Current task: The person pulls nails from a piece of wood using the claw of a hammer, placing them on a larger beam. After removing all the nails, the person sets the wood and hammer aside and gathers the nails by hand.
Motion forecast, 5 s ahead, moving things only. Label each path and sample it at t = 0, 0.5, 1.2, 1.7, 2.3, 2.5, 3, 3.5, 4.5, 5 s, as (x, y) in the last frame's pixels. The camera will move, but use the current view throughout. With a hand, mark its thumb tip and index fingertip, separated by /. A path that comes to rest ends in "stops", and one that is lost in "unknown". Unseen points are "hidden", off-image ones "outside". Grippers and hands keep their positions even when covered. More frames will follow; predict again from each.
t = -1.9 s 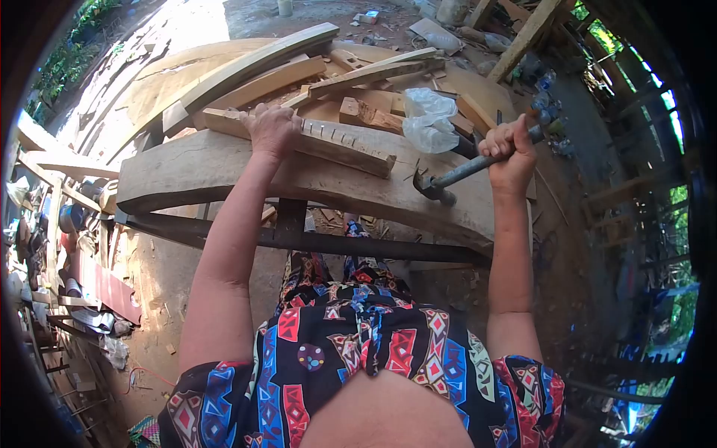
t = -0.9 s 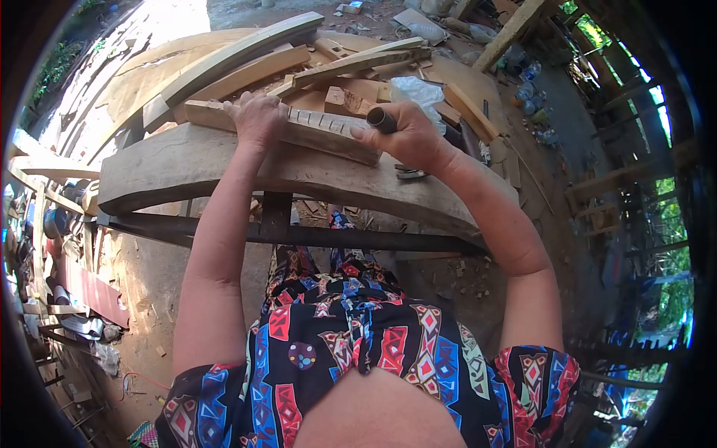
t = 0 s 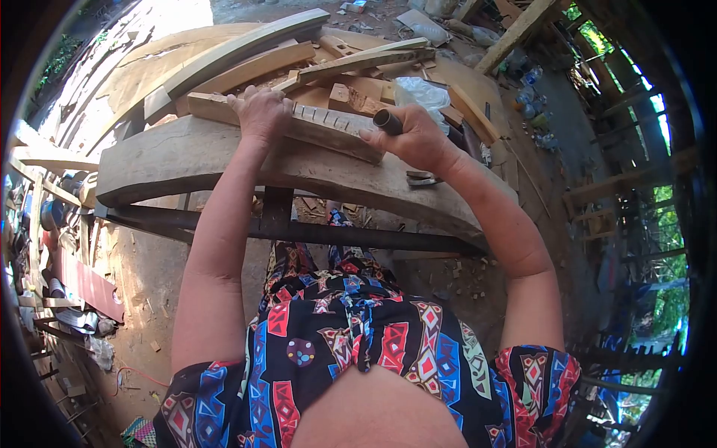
claw hammer with metal pipe handle: (407, 147) (398, 99) (343, 87) (393, 102) (398, 116) (363, 97) (466, 145) (455, 137) (353, 88) (338, 87)
right hand: (364, 137)/(382, 142) (334, 46)/(356, 66) (283, 26)/(299, 48) (407, 34)/(418, 61) (421, 69)/(421, 74) (309, 58)/(329, 76) (537, 109)/(518, 126) (428, 90)/(439, 115) (289, 25)/(310, 53) (276, 17)/(291, 39)

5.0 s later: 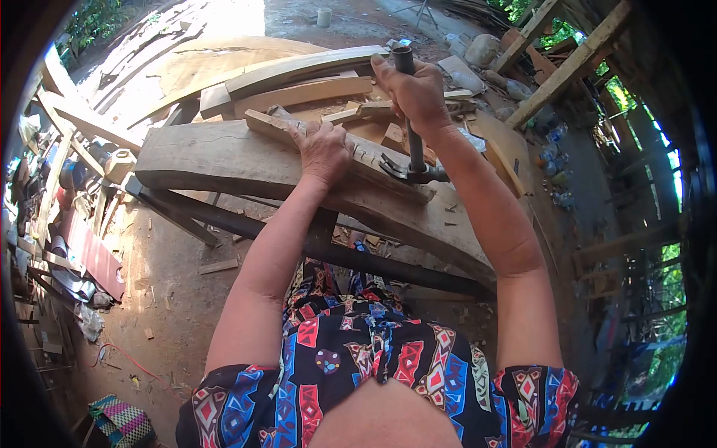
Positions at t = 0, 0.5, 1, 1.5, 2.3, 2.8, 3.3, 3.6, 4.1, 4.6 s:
claw hammer with metal pipe handle: (413, 132) (445, 152) (398, 128) (441, 139) (411, 120) (450, 149) (457, 156) (431, 131) (461, 153) (429, 129)
left hand: (348, 140)/(340, 139) (350, 139)/(342, 138) (350, 138)/(344, 138) (355, 138)/(347, 135) (316, 112)/(308, 121) (316, 114)/(308, 120) (315, 117)/(308, 124) (319, 115)/(310, 124) (327, 118)/(316, 128) (327, 118)/(314, 129)
right hand: (374, 57)/(382, 81) (448, 90)/(457, 115) (357, 74)/(364, 91) (432, 70)/(444, 90) (369, 74)/(369, 86) (439, 101)/(444, 118) (446, 131)/(447, 139) (390, 89)/(396, 107) (474, 97)/(477, 119) (388, 77)/(389, 90)

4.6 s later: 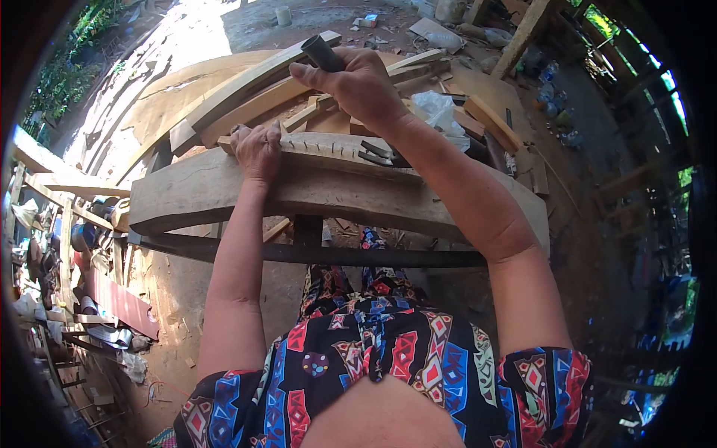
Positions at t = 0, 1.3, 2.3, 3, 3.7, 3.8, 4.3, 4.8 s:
claw hammer with metal pipe handle: (366, 109) (350, 119) (340, 121) (390, 116) (505, 148) (504, 156) (482, 161) (463, 160)
wood strip with a row of nails: (319, 157) (320, 156) (324, 158) (329, 157) (335, 157) (337, 157) (330, 155) (328, 155)
right hand: (296, 71)/(311, 81) (291, 111)/(310, 115) (289, 117)/(308, 119) (336, 91)/(348, 102) (539, 90)/(531, 116) (517, 106)/(516, 126) (455, 128)/(471, 150) (423, 147)/(446, 159)

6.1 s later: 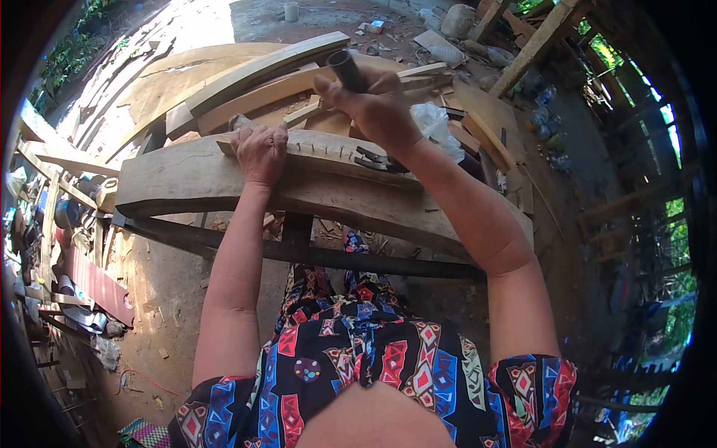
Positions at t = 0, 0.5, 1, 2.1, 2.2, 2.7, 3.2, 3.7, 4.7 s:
claw hammer with metal pipe handle: (375, 119) (493, 155) (474, 173) (460, 196) (456, 197) (465, 181) (396, 126) (369, 123) (381, 127)
right hand: (327, 76)/(341, 95) (538, 104)/(527, 128) (453, 142)/(462, 159) (415, 209)/(428, 202) (407, 210)/(426, 202) (432, 172)/(447, 179) (348, 69)/(365, 90) (318, 72)/(338, 93) (324, 92)/(339, 110)

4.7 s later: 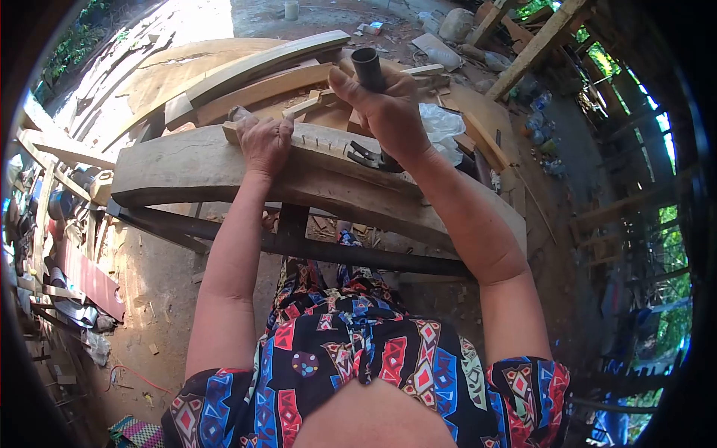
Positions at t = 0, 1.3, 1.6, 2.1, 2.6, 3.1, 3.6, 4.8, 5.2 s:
claw hammer with metal pipe handle: (382, 116) (478, 173) (495, 167) (500, 163) (395, 116) (361, 114) (347, 110) (493, 163) (465, 169)
right hand: (328, 80)/(341, 99) (463, 144)/(468, 158) (544, 117)/(532, 134) (554, 111)/(541, 131) (361, 50)/(378, 72) (316, 54)/(333, 77) (290, 78)/(311, 95) (517, 115)/(512, 134) (433, 155)/(450, 166)

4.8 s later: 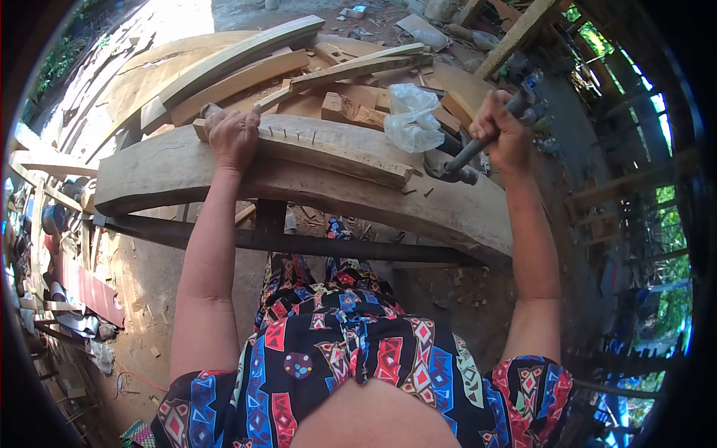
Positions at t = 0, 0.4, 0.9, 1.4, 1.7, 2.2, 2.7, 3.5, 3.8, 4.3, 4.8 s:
claw hammer with metal pipe handle: (476, 146) (443, 153) (456, 155) (431, 119) (338, 105) (349, 87) (344, 112) (479, 161) (449, 160) (459, 136) (343, 104)
wood strip with a row of nails: (301, 151) (303, 151) (304, 151) (298, 155) (296, 153) (310, 145) (302, 164) (321, 169) (320, 169) (318, 168) (313, 168)
left hand: (257, 110)/(250, 124) (258, 109)/(251, 126) (250, 109)/(247, 108) (252, 108)/(247, 109) (255, 113)/(249, 116) (266, 107)/(262, 117) (258, 126)/(256, 125) (270, 120)/(262, 136) (270, 120)/(261, 135) (271, 119)/(263, 135) (275, 118)/(269, 134)
right hand: (502, 91)/(498, 113) (406, 140)/(427, 151) (419, 148)/(440, 156) (409, 44)/(421, 72) (288, 39)/(303, 58) (288, 25)/(303, 34) (312, 49)/(322, 58) (463, 116)/(470, 138) (406, 136)/(424, 150) (416, 93)/(434, 114) (282, 42)/(298, 61)

